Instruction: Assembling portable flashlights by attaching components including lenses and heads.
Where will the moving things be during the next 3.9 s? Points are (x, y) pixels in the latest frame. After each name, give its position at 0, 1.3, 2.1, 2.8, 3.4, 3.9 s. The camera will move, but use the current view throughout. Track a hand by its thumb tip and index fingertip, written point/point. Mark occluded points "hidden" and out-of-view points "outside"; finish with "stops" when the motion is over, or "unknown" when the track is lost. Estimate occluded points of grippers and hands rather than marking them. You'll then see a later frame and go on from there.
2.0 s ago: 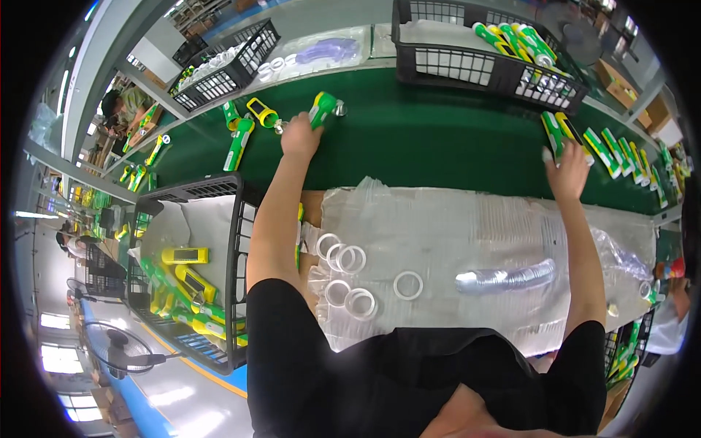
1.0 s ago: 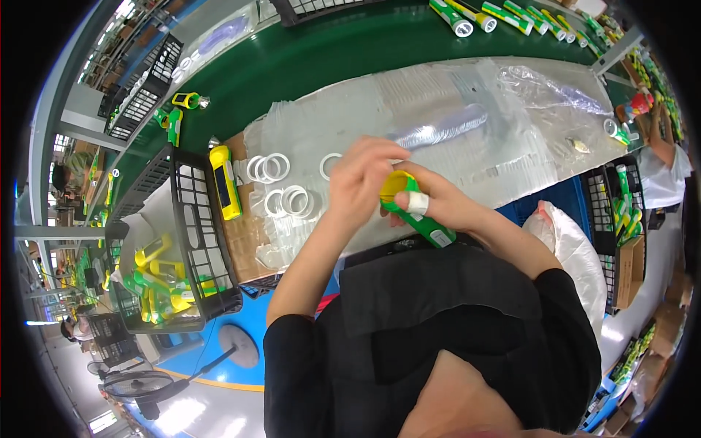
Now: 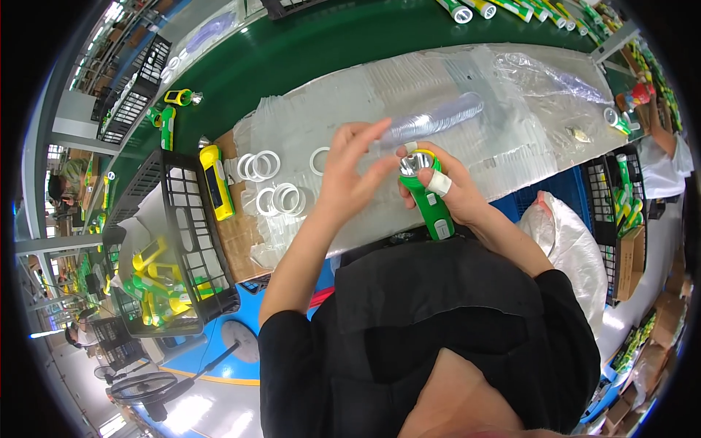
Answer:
green and yellow flashlight: (428, 197) (425, 153) (455, 157) (448, 155) (460, 147) (375, 39)
white plastic head ring: (323, 161) (407, 124) (458, 125) (458, 119) (477, 121) (409, 32)
left hand: (390, 159)/(383, 124) (414, 154)/(407, 127) (460, 160)/(455, 125) (461, 150)/(460, 120) (465, 148)/(461, 91) (378, 60)/(363, 39)
right hand: (419, 168)/(399, 154) (407, 142)/(402, 108) (475, 144)/(457, 110) (463, 132)/(477, 100) (474, 135)/(470, 99) (408, 21)/(403, 18)

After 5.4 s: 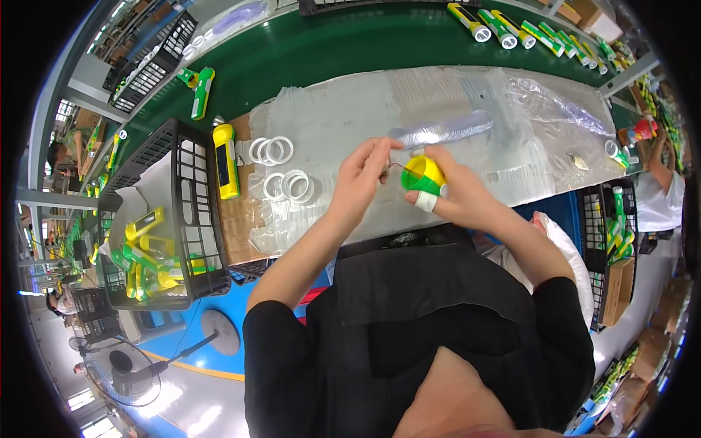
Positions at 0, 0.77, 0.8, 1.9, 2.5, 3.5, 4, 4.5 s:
green and yellow flashlight: (423, 180) (440, 197) (440, 198) (436, 150) (436, 159) (455, 159) (457, 156) (454, 162)
white plastic head ring: (295, 184) (295, 184) (295, 184) (299, 183) (425, 127) (469, 129) stops
clear plastic lens: hidden (390, 137) (389, 136) (442, 124) hidden (467, 129) (471, 126) hidden
left hand: (386, 146)/(401, 153) (400, 150)/(393, 121) (399, 149)/(393, 120) (312, 196)/(307, 158) (429, 162)/(430, 131) (466, 158)/(466, 131) (468, 154)/(468, 126) (472, 155)/(469, 128)
right hand: (413, 196)/(419, 151) (440, 161)/(422, 154) (440, 161)/(422, 155) (446, 135)/(427, 111) (425, 151)/(423, 114) (491, 142)/(474, 121) (472, 147)/(485, 113) (462, 142)/(486, 115)

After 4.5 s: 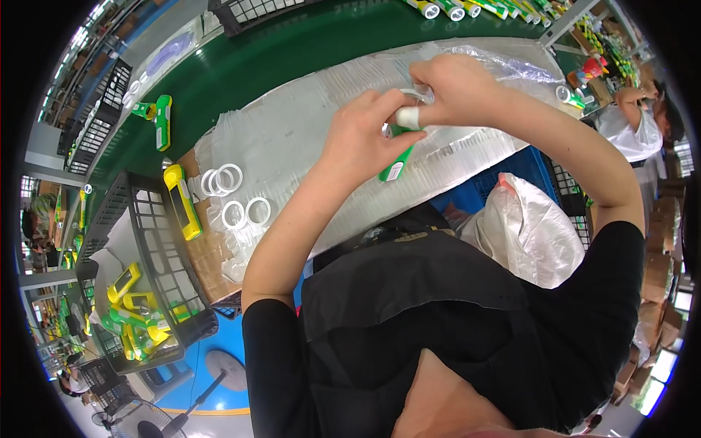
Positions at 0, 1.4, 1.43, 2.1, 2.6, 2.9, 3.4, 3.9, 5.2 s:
green and yellow flashlight: (399, 148) (399, 147) (399, 144) (362, 9) (403, 6) stops
green and yellow flashlight: (163, 123) (163, 123) (163, 123) (163, 123) (197, 29) (336, 82) (379, 206) (395, 184) (369, 149)
white plastic head ring: (409, 105) (417, 108) (421, 105) (395, 2) (417, 13) stops
left hand: (417, 136)/(407, 110) (417, 146)/(401, 86) (417, 151)/(398, 83) (224, 72)/(194, 64) (219, 80)/(197, 74) (335, 121)/(312, 89) (340, 145)/(360, 145) (349, 148)/(332, 119) (281, 211)/(266, 183)
right hand: (403, 126)/(422, 92) (423, 124)/(409, 93) (427, 123)/(409, 88) (389, 5)/(394, 2) (357, 20)/(366, 12) (333, 78)/(329, 79) (365, 202)/(346, 179) (390, 142)/(369, 138) (374, 132)/(350, 120)

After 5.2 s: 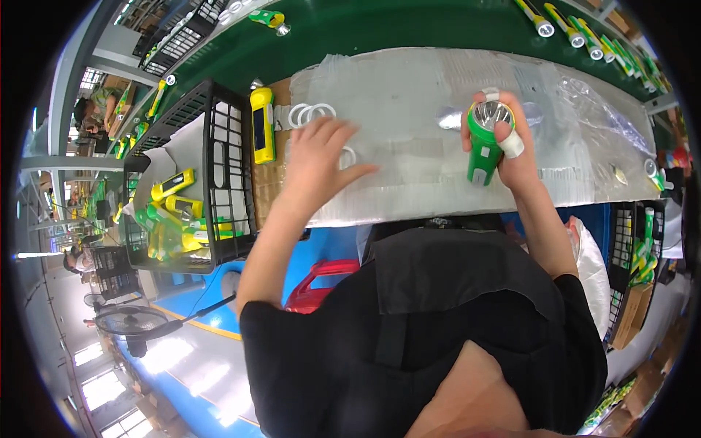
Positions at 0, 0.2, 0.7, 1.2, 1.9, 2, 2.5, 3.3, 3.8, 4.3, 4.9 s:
green and yellow flashlight: (486, 142) (484, 141) (500, 151) (514, 162) (511, 156) (510, 157) (510, 154) (459, 27) hidden hidden hidden
green and yellow flashlight: (267, 19) (267, 19) (267, 19) (267, 19) (267, 19) (267, 19) (267, 19) (267, 19) (281, 7) (453, 90) (469, 203)
white plastic head ring: (343, 159) (354, 142) (478, 116) (524, 131) (527, 123) (527, 122) (523, 117) (485, 29) hidden hidden hidden
clear plastic lens: (492, 116) (480, 121) (500, 125) (521, 129) hidden hidden hidden hidden hidden hidden hidden
left hand: (367, 165)/(362, 133) (364, 164)/(362, 150) (472, 152)/(477, 119) (514, 162)/(521, 128) (522, 155)/(527, 124) (524, 154)/(527, 124) (521, 150)/(522, 120) (451, 46)/(437, 15) (294, 8)/(273, 17) (447, 94)/(449, 96) (453, 158)/(466, 151)
right hand: (494, 127)/(468, 105) (485, 131)/(469, 105) (474, 141)/(471, 106) (534, 158)/(529, 118) (527, 137)/(544, 115) (524, 135)/(544, 111) (519, 127)/(542, 114) (484, 17)/(480, 12) (527, 25)/(535, 13) (461, 128)/(432, 81) (440, 179)/(436, 150)

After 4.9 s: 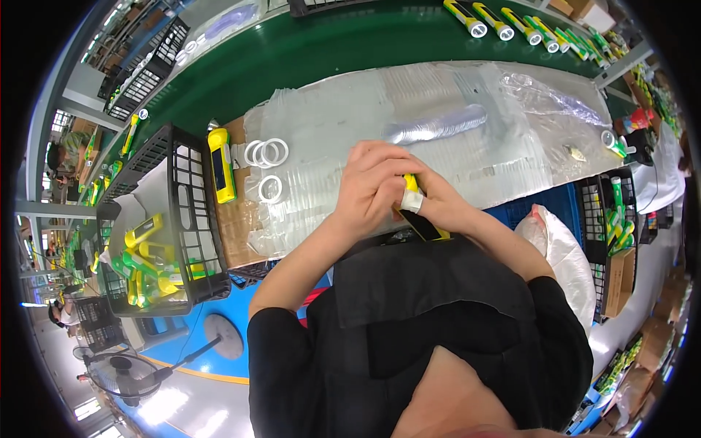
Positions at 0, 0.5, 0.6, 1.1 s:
green and yellow flashlight: (418, 210) (436, 189) (437, 191) (419, 204)
clear plastic lens: hidden (387, 134) (384, 135) (407, 177)
left hand: (400, 171)/(414, 162) (396, 147)/(390, 115) (394, 146)/(389, 116) (397, 184)/(413, 160)
right hand: (392, 193)/(386, 167) (432, 156)/(414, 149) (431, 159)/(414, 151) (403, 184)/(388, 168)

